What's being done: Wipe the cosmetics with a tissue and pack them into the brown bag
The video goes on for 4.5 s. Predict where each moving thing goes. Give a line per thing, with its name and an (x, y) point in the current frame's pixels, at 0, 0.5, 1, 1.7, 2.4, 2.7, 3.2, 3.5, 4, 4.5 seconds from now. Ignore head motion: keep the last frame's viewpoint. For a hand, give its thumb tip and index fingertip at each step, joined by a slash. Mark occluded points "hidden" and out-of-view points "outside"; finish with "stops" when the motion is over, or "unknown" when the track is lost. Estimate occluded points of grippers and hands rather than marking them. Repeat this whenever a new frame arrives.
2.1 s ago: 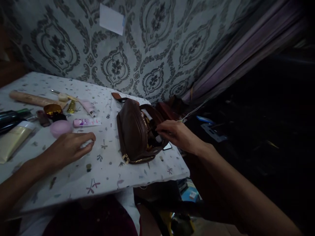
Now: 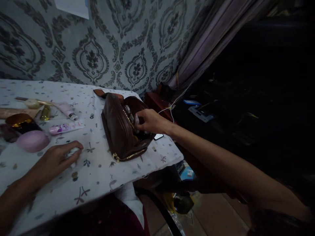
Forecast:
small white cosmetic tube: (137, 121) (138, 122) (133, 111) (144, 119) (141, 127) (140, 130) stops
left hand: (80, 152)/(81, 150) (81, 151)/(82, 151) (81, 152)/(82, 152) (79, 153)/(83, 151) (80, 153)/(83, 152) (80, 153)/(83, 152) (80, 152)/(83, 153) (80, 151)/(83, 153) (84, 150)/(87, 151) (122, 143)/(132, 134)
right hand: (138, 126)/(138, 126) (139, 127)/(139, 130) (133, 120)/(133, 118) (149, 117)/(150, 114) (138, 128)/(135, 127) (142, 118)/(143, 123) (145, 122)/(146, 127) (144, 123)/(144, 127) (143, 129)/(140, 129) (138, 153)/(135, 144)

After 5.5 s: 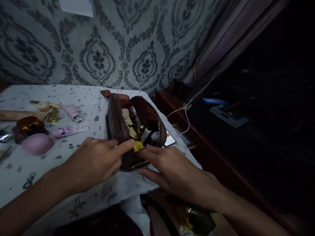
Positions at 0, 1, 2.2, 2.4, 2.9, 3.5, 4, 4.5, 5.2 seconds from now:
gold cosmetic bottle: (53, 115) (53, 115) (53, 114) (53, 114) (54, 114) (45, 130) (64, 157) (66, 155) (63, 155)
white tissue: hidden (46, 162) hidden hidden hidden (23, 155) (36, 163) (50, 160) (47, 165)
left hand: (117, 153)/(133, 143) (50, 162)/(60, 161) (61, 164)/(63, 163) (60, 163)/(62, 163) (58, 163)/(61, 162) (15, 141)/(22, 134) (47, 157)/(58, 150) (55, 153)/(57, 156) (53, 154)/(56, 156)
right hand: (139, 169)/(137, 160) (66, 179)/(51, 180) (19, 122)/(29, 123) (45, 119)/(52, 113) (51, 114)/(53, 112) (37, 140)/(47, 133) (62, 156)/(65, 158) (66, 157)/(70, 153) (63, 161)/(69, 151)

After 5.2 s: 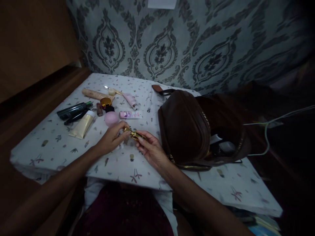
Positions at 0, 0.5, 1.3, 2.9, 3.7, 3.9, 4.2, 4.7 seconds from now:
gold cosmetic bottle: (133, 134) (134, 133) (133, 133) (136, 137) (136, 137) (137, 135) (139, 128) (136, 132)
white tissue: (125, 138) (126, 138) (125, 138) (121, 141) (124, 134) (126, 129) (131, 127) (127, 125)
left hand: (130, 131)/(129, 133) (130, 133)/(131, 128) (130, 132)/(132, 128) (130, 130)/(126, 136) (124, 122)/(126, 125) (127, 122)/(127, 119) (136, 124)/(138, 121) (132, 120)/(134, 117)
right hand: (138, 139)/(138, 132) (139, 138)/(138, 131) (139, 137)/(138, 132) (141, 134)/(137, 134) (138, 138)/(136, 137) (139, 136)/(136, 136) (140, 128)/(138, 128) (138, 130)/(134, 128)

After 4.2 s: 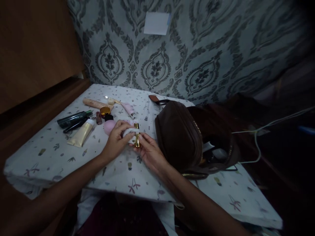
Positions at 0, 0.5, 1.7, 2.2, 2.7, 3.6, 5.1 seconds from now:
gold cosmetic bottle: (137, 136) (134, 139) (132, 145) (134, 144) (135, 143) (135, 144) (135, 140)
white tissue: (129, 134) (126, 133) (125, 139) (126, 136) (127, 138) (127, 137) (124, 141)
left hand: (134, 132)/(136, 129) (131, 128)/(132, 125) (130, 134)/(131, 133) (129, 132)/(130, 132) (131, 135)/(132, 135) stops
right hand: (137, 136)/(136, 136) (136, 137)/(132, 136) (132, 143)/(128, 137) (135, 141)/(133, 133) (136, 141)/(133, 132) (137, 139)/(135, 135) (140, 136)/(143, 135)

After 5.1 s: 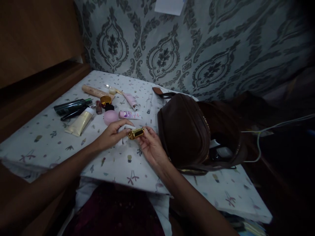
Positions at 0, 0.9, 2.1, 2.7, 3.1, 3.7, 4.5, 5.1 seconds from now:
gold cosmetic bottle: (137, 133) (134, 126) (137, 127) (133, 129) (131, 132) (129, 131) (133, 129) (148, 139)
white tissue: (125, 133) (126, 136) (132, 136) (131, 136) (122, 128) (119, 133) (127, 135) (121, 135)
left hand: (132, 128)/(134, 128) (133, 129)/(135, 128) (133, 135)/(139, 133) (131, 135)/(139, 132) (126, 123)/(131, 120) (125, 114)/(131, 123) (138, 136)/(134, 135) (130, 121)/(134, 129)
right hand: (143, 129)/(145, 128) (139, 131)/(144, 132) (134, 134)/(137, 136) (132, 140)/(137, 137) (130, 140)/(131, 137) (130, 138)/(128, 136) (132, 137)/(136, 138) (150, 152)/(150, 150)

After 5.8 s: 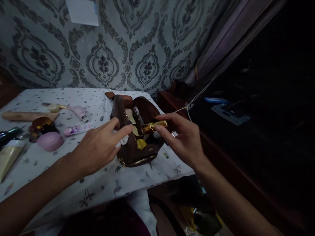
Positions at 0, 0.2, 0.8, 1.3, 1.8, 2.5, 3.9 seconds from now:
gold cosmetic bottle: (154, 127) (148, 126) (145, 139) hidden hidden (140, 141) hidden
right hand: (154, 126)/(154, 120) (149, 125)/(147, 120) (146, 140)/(140, 137) (143, 145)/(140, 145) (144, 145)/(143, 147) (155, 145)/(150, 145) (142, 147)/(142, 150)

